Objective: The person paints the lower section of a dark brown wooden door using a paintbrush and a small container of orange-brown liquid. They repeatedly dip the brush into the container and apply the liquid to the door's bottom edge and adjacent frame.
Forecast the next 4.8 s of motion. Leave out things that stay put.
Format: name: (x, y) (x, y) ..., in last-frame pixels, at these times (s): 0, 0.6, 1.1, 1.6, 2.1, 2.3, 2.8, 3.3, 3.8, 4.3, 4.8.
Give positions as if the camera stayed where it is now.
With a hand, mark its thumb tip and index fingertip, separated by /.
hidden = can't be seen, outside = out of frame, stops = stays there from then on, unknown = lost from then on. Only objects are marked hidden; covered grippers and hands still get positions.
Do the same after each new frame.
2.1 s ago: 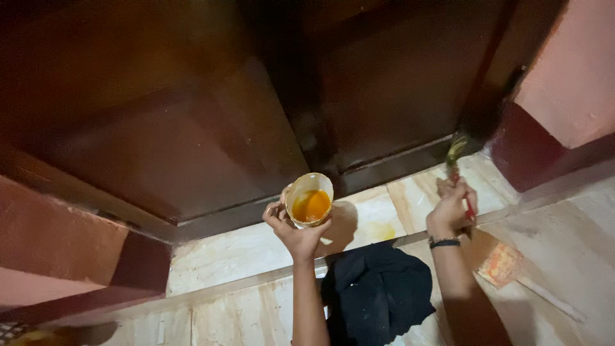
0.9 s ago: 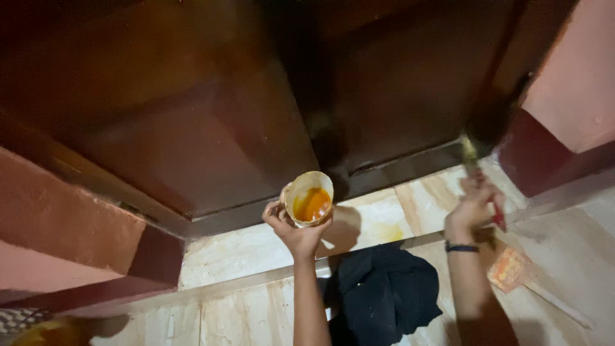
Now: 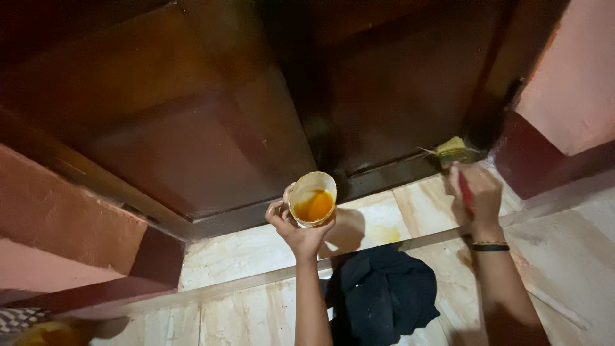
red-handled paintbrush: (461, 177) (423, 177) (374, 198) (427, 178) (419, 177) (390, 189) (483, 158) (483, 168) (494, 161) (472, 172) (438, 188)
right hand: (452, 167)/(452, 171) (416, 172)/(406, 177) (368, 193)/(363, 194) (417, 168)/(414, 175) (407, 169)/(408, 166) (380, 185)/(378, 188) (478, 151)/(479, 150) (474, 159)/(475, 162) (485, 153)/(485, 157) (468, 168)/(467, 173) (432, 184)/(429, 183)

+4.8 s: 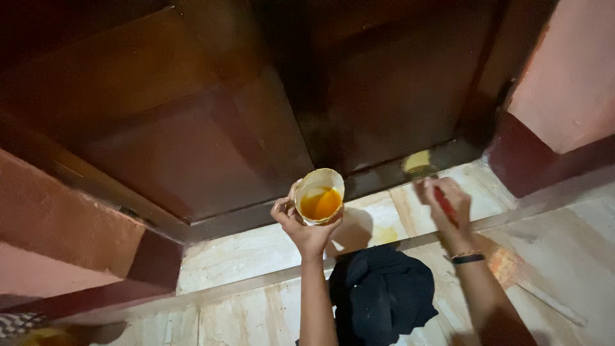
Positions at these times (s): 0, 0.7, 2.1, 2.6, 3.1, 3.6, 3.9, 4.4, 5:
small paper cup of varnish: (319, 197) (318, 199) (311, 201) (341, 202) (366, 203) (367, 207) (376, 209) (377, 200) (375, 204)
red-handled paintbrush: (435, 188) (404, 196) (491, 189) (474, 177) (428, 197) (401, 217) (406, 208) (409, 206) (404, 205)
left hand: (343, 211)/(291, 198) (341, 213)/(289, 200) (333, 213)/(282, 202) (361, 217)/(312, 196) (385, 222)/(341, 191) (389, 224)/(347, 201) (392, 224)/(354, 197) (399, 220)/(349, 194) (393, 229)/(355, 188)
right hand: (430, 184)/(426, 184) (397, 193)/(396, 193) (489, 185)/(485, 190) (479, 169)/(476, 173) (416, 194)/(413, 195) (389, 223)/(390, 218) (394, 211)/(392, 204) (392, 203)/(393, 194) (414, 223)/(392, 202)

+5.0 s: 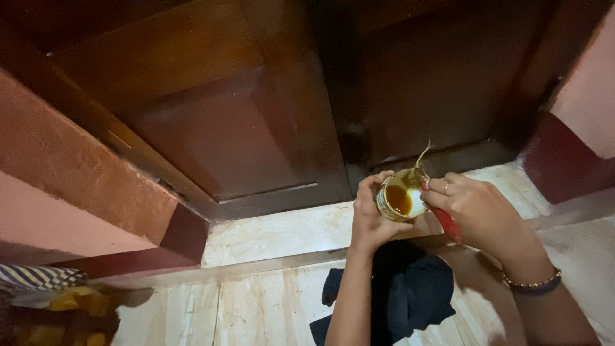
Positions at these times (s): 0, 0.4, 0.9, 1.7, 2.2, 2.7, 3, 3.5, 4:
small paper cup of varnish: (401, 195) (400, 189) (375, 178) (369, 161) (364, 158) (362, 157) (370, 162) (378, 181) (364, 183)
red-handled paintbrush: (431, 198) (441, 195) (450, 177) (458, 162) (479, 152) (475, 154) (487, 131) (437, 96) (425, 126)
left hand: (418, 222)/(382, 178) (414, 211)/(375, 172) (397, 194)/(351, 167) (393, 172)/(337, 155) (391, 168)/(333, 153) (387, 166)/(331, 152) (393, 174)/(340, 155) (397, 196)/(352, 174) (384, 196)/(338, 176)
right hand: (441, 216)/(420, 194) (429, 200)/(430, 191) (436, 177)/(439, 175) (443, 156)/(440, 155) (467, 146)/(466, 148) (465, 148)/(460, 153) (480, 119)/(476, 128) (431, 87)/(431, 91) (417, 126)/(421, 120)

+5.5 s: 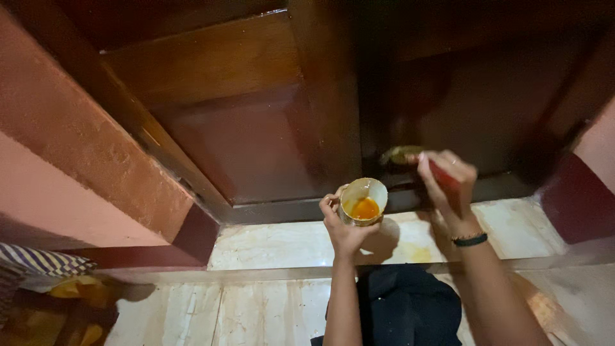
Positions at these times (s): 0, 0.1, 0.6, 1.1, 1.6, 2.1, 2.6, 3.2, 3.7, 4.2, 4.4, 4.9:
small paper cup of varnish: (362, 202) (361, 201) (357, 200) (362, 199) (359, 197) (362, 196) (376, 195) stops
red-handled paintbrush: (428, 164) (435, 141) (431, 161) (433, 219) (499, 107) (460, 200) (480, 154) (495, 133) (535, 157) (482, 177) (509, 142) (526, 155)
left hand: (379, 218)/(336, 194) (378, 217)/(333, 194) (376, 216)/(330, 192) (380, 214)/(333, 191) (378, 211)/(332, 190) (381, 211)/(334, 189) (395, 213)/(348, 186) stops
right hand: (424, 156)/(421, 153) (431, 132)/(428, 130) (428, 165)/(431, 162) (429, 217)/(427, 213) (491, 94)/(489, 95) (455, 194)/(456, 192) (479, 144)/(476, 146) (493, 137)/(493, 132) (531, 153)/(526, 152) (480, 172)/(476, 174) (511, 139)/(506, 139) (527, 144)/(522, 148)

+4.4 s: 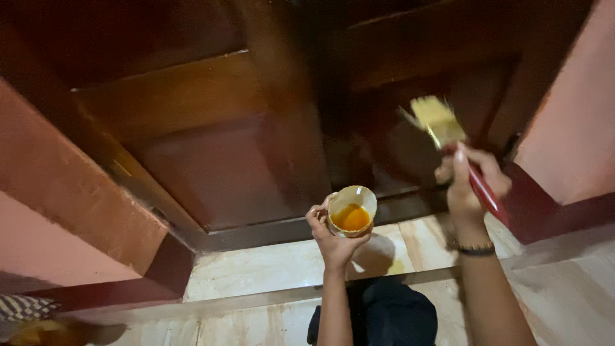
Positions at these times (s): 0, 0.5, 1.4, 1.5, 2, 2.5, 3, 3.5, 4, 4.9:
red-handled paintbrush: (458, 156) (476, 167) (504, 96) (537, 83) (484, 182) (550, 107) (519, 118) (524, 131) (505, 123) (457, 163)
right hand: (459, 153)/(456, 153) (475, 157)/(472, 160) (507, 84)/(503, 92) (536, 77)/(528, 81) (487, 172)/(484, 177) (555, 107)/(547, 108) (524, 117)/(520, 116) (525, 129)/(519, 132) (504, 123)/(499, 126) (459, 149)/(454, 153)

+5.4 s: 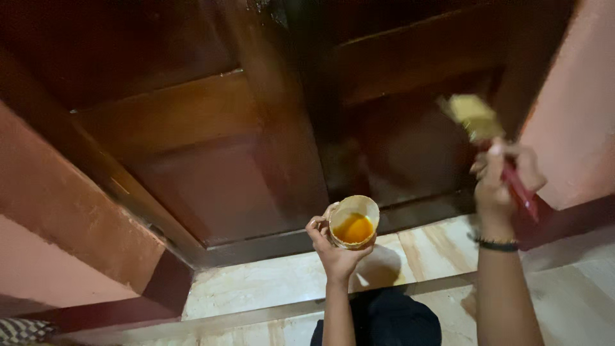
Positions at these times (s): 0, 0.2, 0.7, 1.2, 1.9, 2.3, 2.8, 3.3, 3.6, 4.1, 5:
small paper cup of varnish: (354, 222) (354, 224) (358, 227) (386, 249) (392, 255) (388, 254) (387, 248) (381, 244) (377, 242) (374, 235) (373, 234)
red-handled paintbrush: (493, 150) (496, 130) (492, 143) (448, 221) (428, 240) (409, 255) (418, 251) (412, 251) (406, 248) (402, 254) (421, 235)
left hand: (373, 239)/(324, 217) (375, 239)/(325, 218) (379, 242)/(331, 219) (401, 268)/(361, 235) (408, 276)/(370, 242) (400, 267)/(371, 240) (400, 267)/(369, 234) (394, 262)/(363, 229) (395, 259)/(356, 229) (379, 256)/(353, 216) (386, 254)/(357, 218)
right hand: (494, 146)/(488, 151) (496, 125)/(492, 132) (492, 134)/(489, 145) (449, 213)/(449, 222) (419, 236)/(419, 244) (405, 261)/(403, 254) (411, 261)/(407, 249) (411, 258)/(401, 243) (412, 260)/(395, 241) (408, 263)/(396, 253) (417, 248)/(409, 243)

